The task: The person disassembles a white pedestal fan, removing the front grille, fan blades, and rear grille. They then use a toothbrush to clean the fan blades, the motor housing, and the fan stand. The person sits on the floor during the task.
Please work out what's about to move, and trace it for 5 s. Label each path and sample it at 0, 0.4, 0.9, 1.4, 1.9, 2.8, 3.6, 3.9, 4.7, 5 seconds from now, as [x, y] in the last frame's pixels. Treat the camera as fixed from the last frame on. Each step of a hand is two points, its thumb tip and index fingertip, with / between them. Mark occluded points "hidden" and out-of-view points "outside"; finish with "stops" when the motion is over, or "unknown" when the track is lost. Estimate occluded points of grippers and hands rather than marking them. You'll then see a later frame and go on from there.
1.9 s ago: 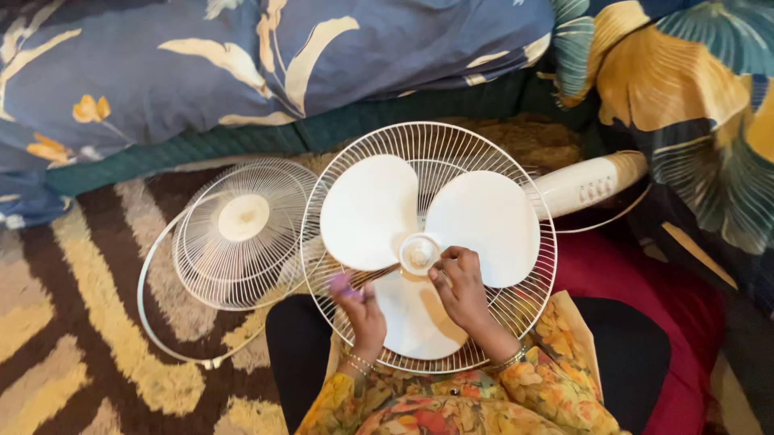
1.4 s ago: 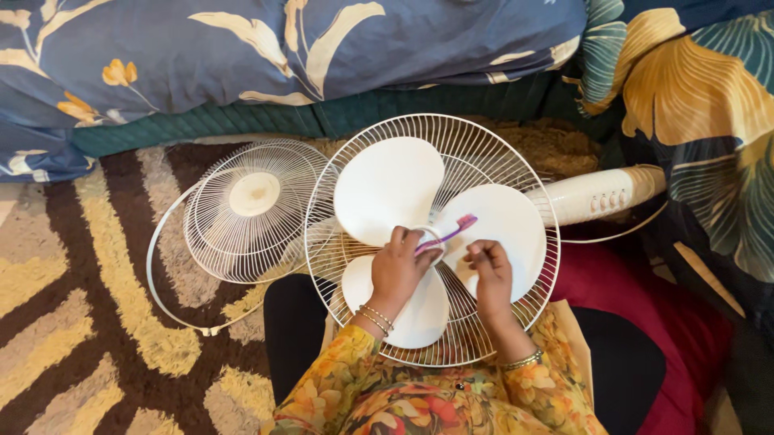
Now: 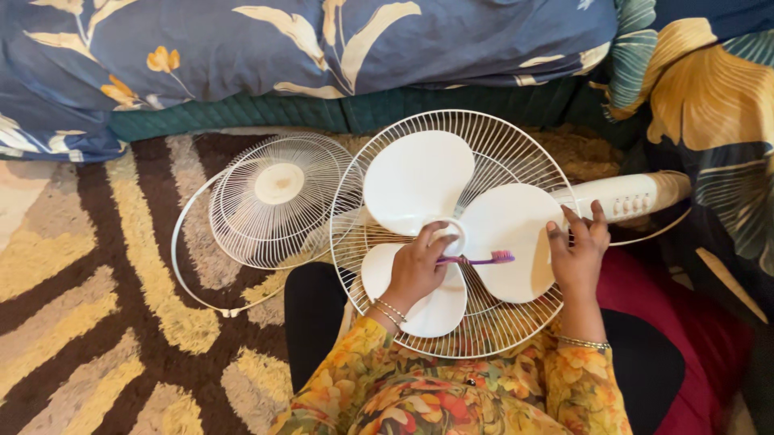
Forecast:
purple toothbrush: [476, 260] [471, 252] [471, 243] [370, 220] [389, 209] [178, 304] [225, 207] [245, 184] [341, 203] [399, 199]
white three-blade fan propeller: [445, 238] [447, 236] [452, 236] [445, 238] [433, 243] [212, 245] [272, 201] [271, 199] [250, 193] [250, 193]
white wire rear grille with open hub: [455, 233] [454, 232] [458, 234] [455, 233] [449, 231] [456, 237] [469, 244] [473, 247] [450, 241] [425, 229]
small white blade cap: [443, 238] [445, 236] [450, 236] [380, 233] [399, 225] [171, 281] [246, 217] [268, 198] [248, 191] [248, 191]
left hand: [451, 259]/[451, 239] [449, 260]/[449, 245] [456, 258]/[453, 230] [378, 237]/[375, 229] [402, 226]/[407, 221] [165, 295]/[188, 279] [225, 192]/[235, 191] [265, 200]/[251, 198] [342, 222]/[341, 216] [397, 217]/[394, 211]
right hand: [546, 227]/[563, 208] [551, 224]/[564, 217] [559, 226]/[570, 221] [562, 227]/[568, 228] [551, 240]/[559, 242] [555, 250]/[558, 245] [564, 253]/[568, 252] [567, 254]/[570, 252] [525, 250]/[544, 244] [434, 268]/[455, 229]

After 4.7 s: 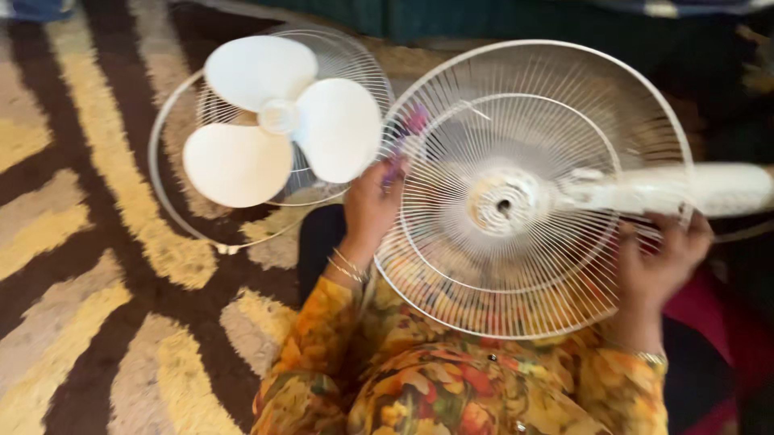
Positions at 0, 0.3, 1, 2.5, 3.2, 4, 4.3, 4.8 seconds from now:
purple toothbrush: [404, 145] [481, 148] [498, 158] [464, 176] [447, 172] [443, 170] [438, 162] [465, 183]
white wire rear grille with open hub: [514, 199] [498, 186] [503, 181] [495, 185] [490, 182] [490, 187] [490, 188] [497, 189]
round perforated white grille nut: [502, 208] [502, 208] [497, 189] [489, 189] [488, 185] [489, 188] [486, 192] [493, 191]
left hand: [404, 172]/[402, 162] [475, 172]/[470, 162] [482, 182]/[485, 166] [467, 192]/[469, 168] [458, 188]/[464, 167] [455, 187]/[459, 166] [442, 190]/[455, 180] [457, 204]/[477, 179]
right hand: [621, 231]/[645, 227] [497, 232]/[538, 193] [466, 202]/[519, 165] [465, 223]/[488, 168] [458, 211]/[494, 172] [458, 209]/[503, 165] [474, 222]/[479, 165] [464, 209]/[503, 167]

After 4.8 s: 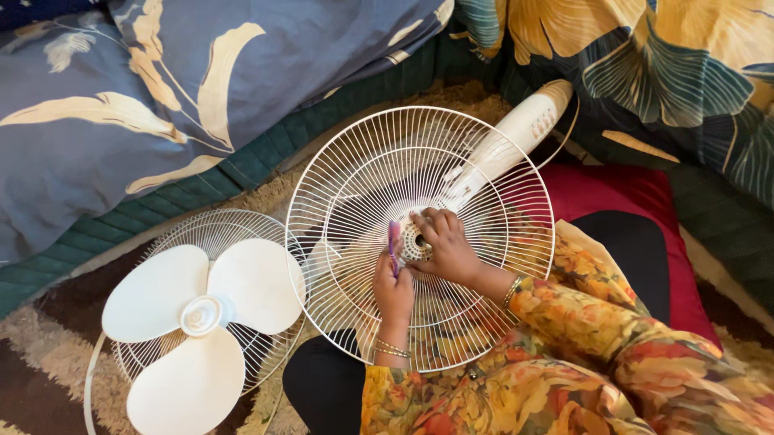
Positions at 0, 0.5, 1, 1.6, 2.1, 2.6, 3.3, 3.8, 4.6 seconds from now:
purple toothbrush: [394, 249] [394, 245] [397, 238] [401, 241] [405, 242] [414, 252] [400, 254] [414, 272] [203, 352]
white wire rear grille with open hub: [420, 236] [420, 236] [429, 234] [429, 241] [425, 239] [436, 255] [437, 249] [448, 247] [443, 262]
round perforated white grille nut: [417, 242] [416, 244] [424, 240] [424, 244] [422, 246] [427, 260] [443, 277] [449, 313] [191, 335]
left hand: [401, 269]/[400, 240] [405, 261]/[392, 233] [407, 263]/[401, 243] [409, 263]/[396, 237] [414, 262]/[400, 240] [413, 273]/[411, 243] [430, 274]/[413, 261] [442, 301]/[434, 295] [194, 330]/[209, 322]
right hand: [409, 266]/[411, 216] [421, 269]/[406, 212] [441, 265]/[411, 218] [419, 269]/[426, 212] [436, 266]/[390, 235] [425, 274]/[415, 238] [459, 239]/[437, 227] [479, 231]/[438, 249] [479, 263]/[426, 259]

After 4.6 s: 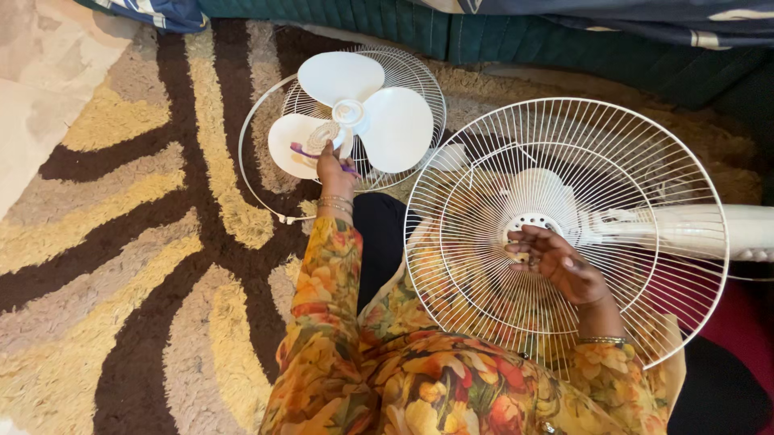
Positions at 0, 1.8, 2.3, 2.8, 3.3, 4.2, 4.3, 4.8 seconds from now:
purple toothbrush: [319, 157] hidden [408, 160] [429, 206] [416, 193] [374, 194] [354, 196] [271, 277]
white wire rear grille with open hub: [536, 238] [540, 140] [538, 145] [535, 145] [526, 154] [497, 124] [466, 103] [226, 176]
white fan motor and stand: [683, 230] [683, 230] [683, 230] [683, 230] [683, 230] [694, 201] [694, 207] [675, 205]
round perforated white grille nut: [324, 138] [339, 152] stops
right hand: [565, 261]/[522, 227] [536, 140]/[533, 134] [536, 145]/[534, 135] [533, 148]/[533, 138] [529, 177]/[534, 150] [584, 223]/[613, 189] [557, 228]/[595, 188] [535, 202]/[589, 158]

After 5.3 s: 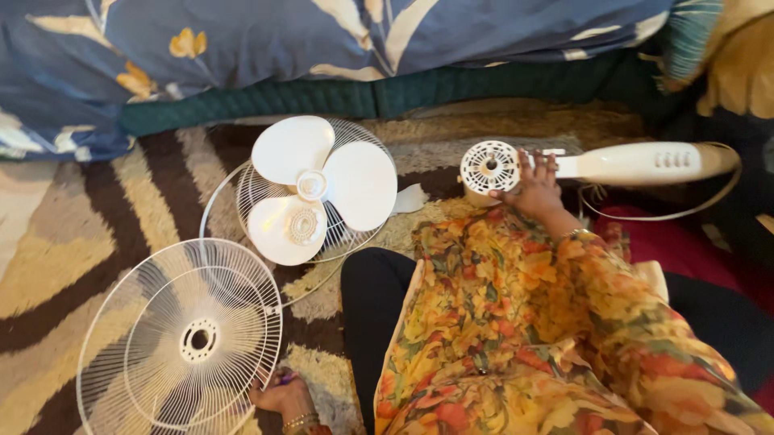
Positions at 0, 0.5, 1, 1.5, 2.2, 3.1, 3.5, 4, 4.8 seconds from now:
purple toothbrush: [281, 378] [329, 339] [425, 276] [339, 215] [413, 201] [427, 201] [440, 257] [462, 273] [449, 248]
white fan motor and stand: [605, 164] [614, 160] [610, 157] [601, 162] [583, 160] [580, 173] [522, 144] [528, 152] [483, 142]
left hand: [249, 378]/[261, 374] [359, 346]/[353, 343] [427, 298]/[421, 299] [372, 219]/[359, 217] [425, 198]/[423, 188] [450, 203]/[446, 193] [461, 253]/[450, 249] [487, 272]/[474, 265] [473, 246]/[461, 244]
right hand: [491, 197]/[522, 149] [501, 189]/[515, 159] [508, 201]/[506, 167] [497, 209]/[495, 175] [492, 212]/[485, 183] [503, 202]/[523, 190] [489, 210]/[499, 197] [503, 209]/[505, 207] [477, 195]/[477, 190]

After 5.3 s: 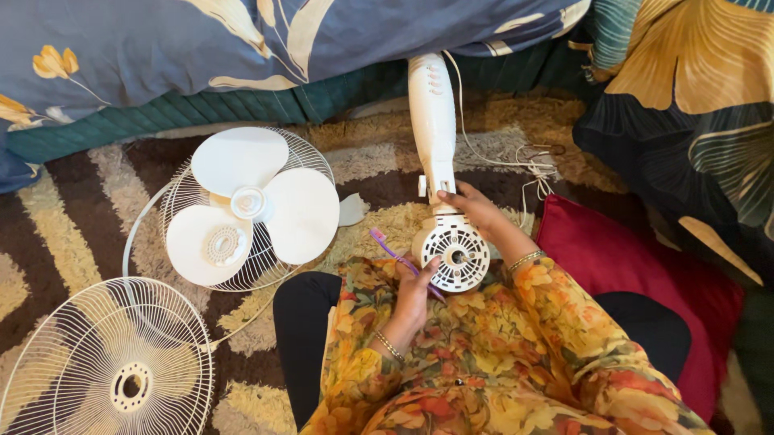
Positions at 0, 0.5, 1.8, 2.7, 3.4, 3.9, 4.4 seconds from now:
purple toothbrush: [403, 261] [374, 256] [572, 190] [620, 202] [592, 250] [749, 262] [657, 246]
white fan motor and stand: [437, 151] [436, 154] [439, 168] [447, 146] [417, 146] [420, 143] [420, 139]
left hand: [435, 261]/[418, 250] [373, 254]/[388, 254] [446, 253]/[443, 234] [483, 270]/[479, 234] [438, 261]/[419, 237] [440, 260]/[422, 230] [444, 255]/[423, 230]
right hand: [440, 195]/[442, 188] [462, 193]/[464, 180] [571, 203]/[561, 203] [597, 235]/[610, 236] [580, 282]/[599, 287] [702, 292]/[730, 296] [670, 270]/[664, 264]

